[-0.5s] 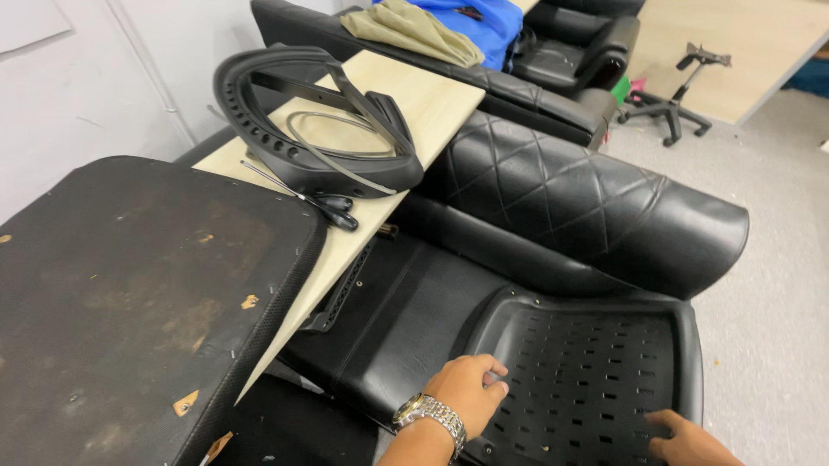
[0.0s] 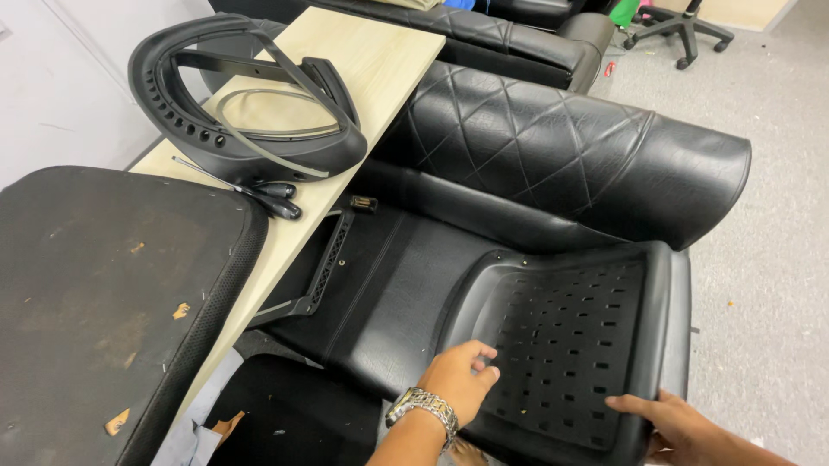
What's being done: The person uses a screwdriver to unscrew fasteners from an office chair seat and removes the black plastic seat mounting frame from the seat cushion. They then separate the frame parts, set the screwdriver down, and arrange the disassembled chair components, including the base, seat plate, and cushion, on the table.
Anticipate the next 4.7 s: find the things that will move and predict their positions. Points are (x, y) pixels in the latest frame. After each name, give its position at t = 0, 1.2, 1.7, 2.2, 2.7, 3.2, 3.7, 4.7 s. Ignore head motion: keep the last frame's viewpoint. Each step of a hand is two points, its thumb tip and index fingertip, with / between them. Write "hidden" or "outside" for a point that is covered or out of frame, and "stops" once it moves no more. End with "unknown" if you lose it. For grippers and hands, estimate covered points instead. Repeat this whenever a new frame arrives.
black perforated plastic chair shell: (567, 349) outside outside (238, 58) (242, 66) (260, 66) (305, 48) (295, 39)
left hand: (493, 372)/(492, 356) (415, 146)/(465, 196) (270, 57)/(258, 68) (275, 144)/(235, 130) (289, 154)/(254, 126) (299, 173)/(268, 134) (307, 224)/(299, 188) (295, 180)/(279, 152)
right hand: (620, 406)/(640, 420) outside/(755, 17) outside (408, 126)/(406, 144) (422, 143)/(426, 170) (448, 126)/(452, 143) (463, 91)/(479, 112) (413, 248)/(410, 255)

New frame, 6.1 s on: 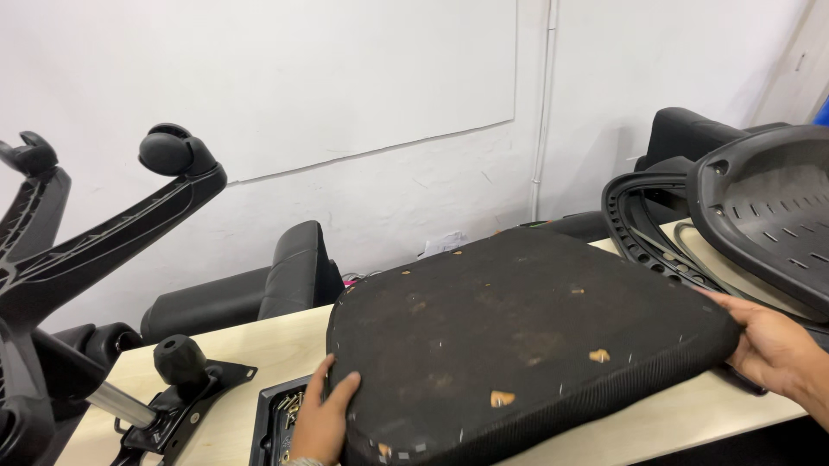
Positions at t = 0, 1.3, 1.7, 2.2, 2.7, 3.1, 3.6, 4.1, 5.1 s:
black mesh seat cushion: (518, 337) (470, 320) (455, 341) (472, 343) (467, 337) (480, 355) (487, 356) stops
left hand: (357, 372)/(336, 351) (309, 253)/(295, 308) (314, 273)/(279, 312) (346, 315)/(332, 311) (431, 383)/(406, 346) outside/(437, 433) outside unknown
right hand: (719, 309)/(690, 292) (620, 215)/(623, 181) (598, 398)/(579, 342) (613, 458)/(557, 392) (588, 448)/(533, 380) outside/(591, 427) outside outside outside

